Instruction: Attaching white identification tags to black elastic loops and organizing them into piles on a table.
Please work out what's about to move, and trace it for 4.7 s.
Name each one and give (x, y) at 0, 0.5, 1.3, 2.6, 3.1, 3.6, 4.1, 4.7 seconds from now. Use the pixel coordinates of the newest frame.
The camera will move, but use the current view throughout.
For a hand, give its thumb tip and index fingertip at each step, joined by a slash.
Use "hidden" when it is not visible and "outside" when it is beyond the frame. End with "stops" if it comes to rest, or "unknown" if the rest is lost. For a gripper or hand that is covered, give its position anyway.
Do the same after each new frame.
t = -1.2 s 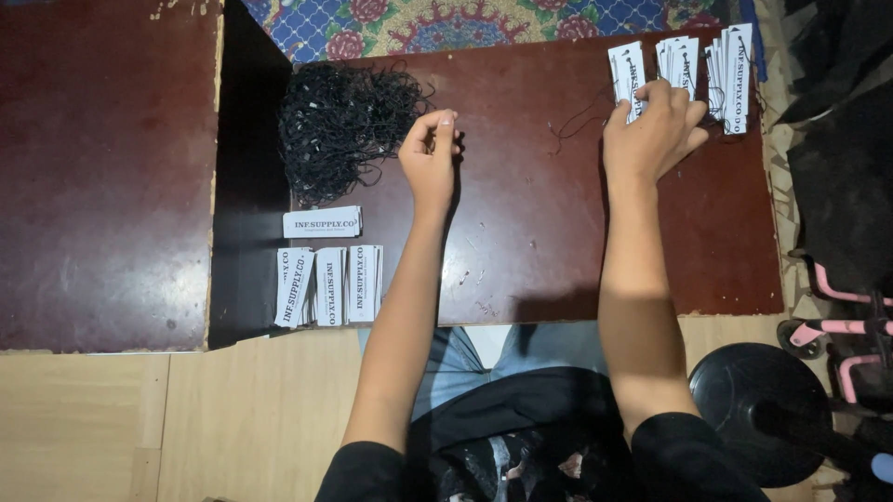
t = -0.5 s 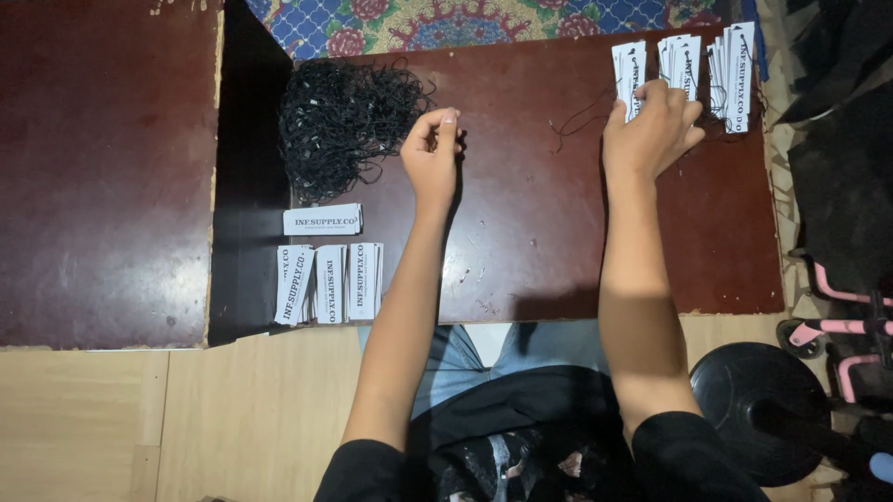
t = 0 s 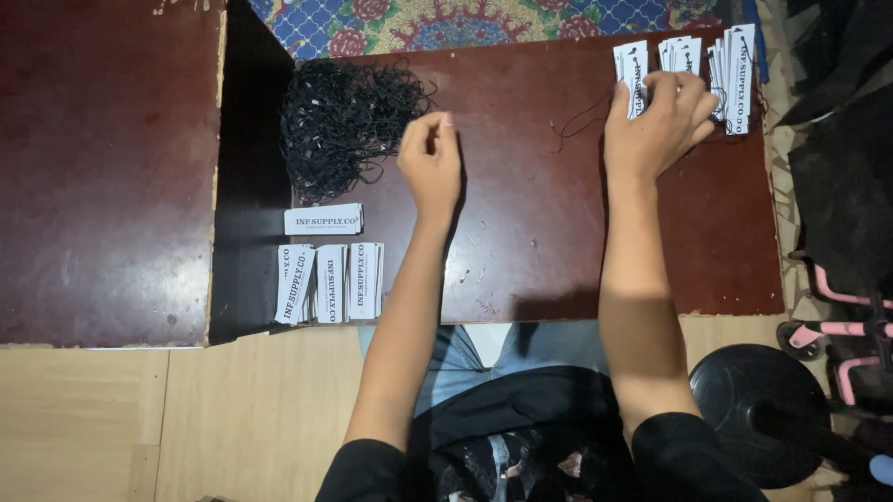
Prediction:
black elastic loop: hidden hidden (375, 126) (467, 137) (492, 131) (475, 148) (473, 143) (483, 151)
left hand: (443, 121)/(451, 121) (383, 147)/(370, 139) (374, 130)/(372, 124) (446, 125)/(451, 118) (489, 129)/(494, 138) (428, 118)/(440, 114) (399, 114)/(413, 109) (452, 117)/(455, 111)
right hand: (622, 86)/(641, 88) (601, 83)/(613, 75) (564, 93)/(573, 92) (481, 140)/(480, 135) (498, 129)/(492, 127) (502, 148)/(498, 156) (525, 142)/(528, 152) (522, 141)/(532, 152)

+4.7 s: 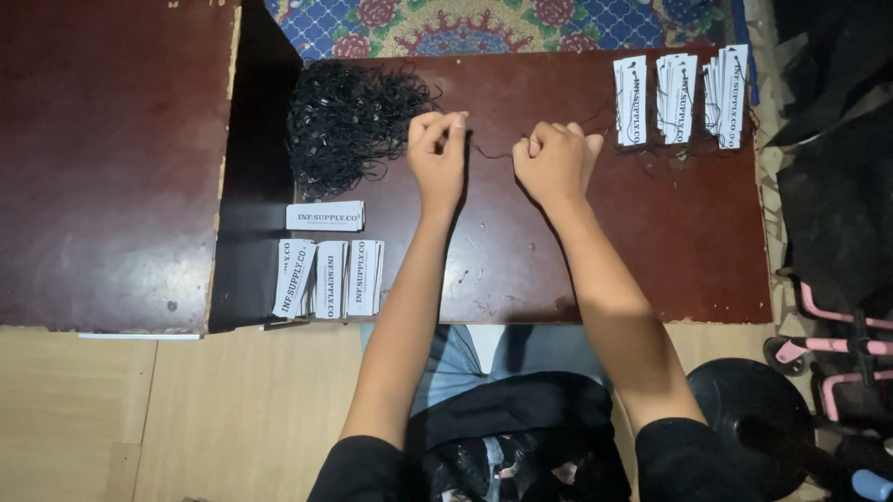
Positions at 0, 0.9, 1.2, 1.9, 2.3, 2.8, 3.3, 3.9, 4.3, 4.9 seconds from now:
white printed tag: (325, 216) (316, 221) (330, 214) (502, 131) (492, 134) (502, 130) (507, 144) (504, 159) (506, 159) (479, 137)
left hand: (460, 120)/(463, 114) (467, 123)/(466, 119) (462, 122)/(460, 116) (474, 125)/(476, 118) (485, 128)/(489, 119) (487, 132)/(492, 125) (486, 134)/(492, 125) (496, 141)/(502, 133) (497, 142)/(508, 135) (457, 122)/(462, 119)
right hand: (527, 147)/(536, 158) (353, 222)/(352, 229) (350, 208)/(347, 215) (514, 140)/(503, 121) (499, 162)/(496, 135) (496, 152)/(503, 126) (497, 158)/(492, 126) (499, 138)/(498, 128) (502, 136)/(504, 134) (494, 163)/(492, 167)

